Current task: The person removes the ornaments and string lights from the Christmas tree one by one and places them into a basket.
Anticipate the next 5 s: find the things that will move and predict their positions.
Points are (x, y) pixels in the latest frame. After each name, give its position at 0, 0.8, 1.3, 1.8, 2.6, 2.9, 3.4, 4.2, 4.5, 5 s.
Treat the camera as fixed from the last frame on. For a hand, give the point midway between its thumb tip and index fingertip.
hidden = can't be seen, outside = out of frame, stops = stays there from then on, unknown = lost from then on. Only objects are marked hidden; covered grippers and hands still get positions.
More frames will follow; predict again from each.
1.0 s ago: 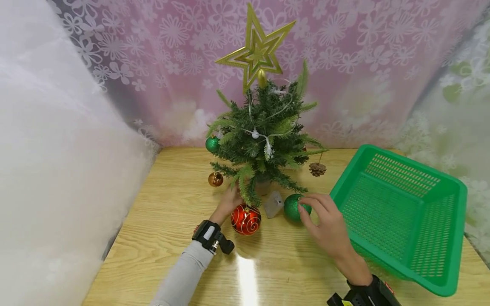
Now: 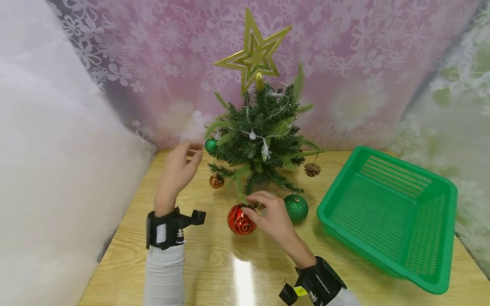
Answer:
large red bauble with gold swirls: (241, 219) (243, 220) (244, 221) (255, 224) (276, 220) (305, 221) (328, 217) (350, 214) (357, 220) (351, 222)
left hand: (209, 152) (231, 145) (231, 146) (231, 147) (232, 151) (232, 151) (232, 152) (232, 153) (233, 155) (233, 158)
right hand: (247, 205) (246, 200) (253, 198) (259, 200) (291, 199) (318, 197) (352, 192) (372, 197) (376, 197) (370, 205)

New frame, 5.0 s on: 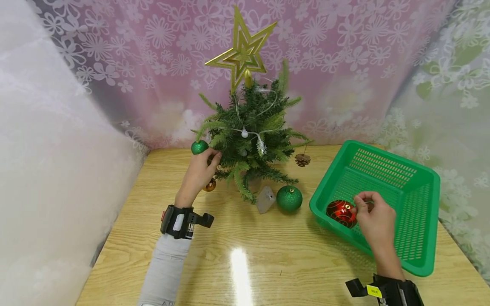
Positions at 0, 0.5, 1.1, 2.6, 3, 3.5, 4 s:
left hand: (225, 156) (230, 164) (236, 169) (256, 179) (262, 186) (263, 180) (264, 182)
right hand: (359, 197) (358, 202) (359, 204) (357, 206) (351, 207) (350, 208) (287, 221)

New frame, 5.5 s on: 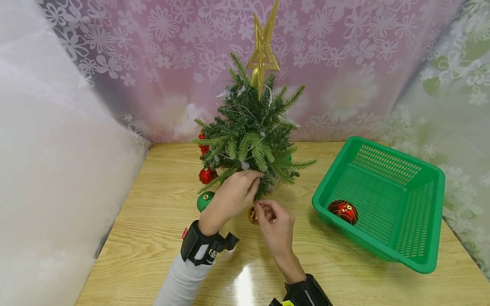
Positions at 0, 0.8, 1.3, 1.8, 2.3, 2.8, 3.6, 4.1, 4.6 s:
small gold bauble: (253, 215) (249, 211) (251, 213) (245, 225) (259, 222) (285, 215) (331, 221) (354, 212) (362, 220)
right hand: (260, 204) (257, 202) (258, 198) (251, 210) (265, 210) (296, 205) (347, 200) (369, 200) (377, 208)

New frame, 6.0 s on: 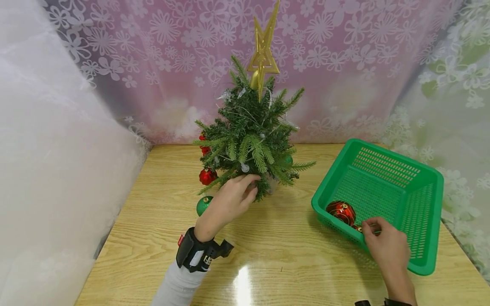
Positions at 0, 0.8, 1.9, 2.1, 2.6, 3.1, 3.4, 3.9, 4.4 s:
small green glitter bauble: (204, 206) (204, 206) (204, 206) (204, 206) (204, 206) (204, 206) (256, 227) (266, 225) (269, 222)
left hand: (262, 183) (204, 155) (214, 172) (216, 176) (227, 191) (235, 197) (237, 198) stops
right hand: (367, 223) (367, 221) (366, 219) (355, 217) (314, 219) (270, 216) (262, 216) (271, 214) (275, 208)

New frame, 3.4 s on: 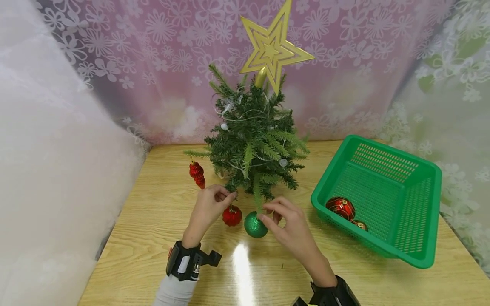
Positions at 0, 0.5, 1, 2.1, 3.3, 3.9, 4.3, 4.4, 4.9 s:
small green glitter bauble: (256, 224) (265, 222) (268, 219) (262, 229) (323, 216) (372, 215) (376, 223) (377, 225) (379, 231)
right hand: (262, 214) (270, 211) (274, 206) (267, 216) (334, 202) (387, 200) (393, 207) (395, 209) (392, 218)

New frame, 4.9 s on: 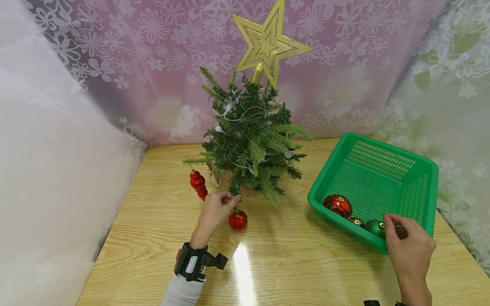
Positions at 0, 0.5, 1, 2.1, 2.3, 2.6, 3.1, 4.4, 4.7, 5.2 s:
small red ribbed bauble: (238, 220) (238, 220) (238, 220) (239, 221) (237, 221) (237, 219) (240, 218) (284, 222) (312, 216) (351, 221)
right hand: (389, 215) (383, 223) (341, 222) (243, 205) (242, 204) (241, 206) (247, 206) (295, 203) (330, 197) (375, 192)

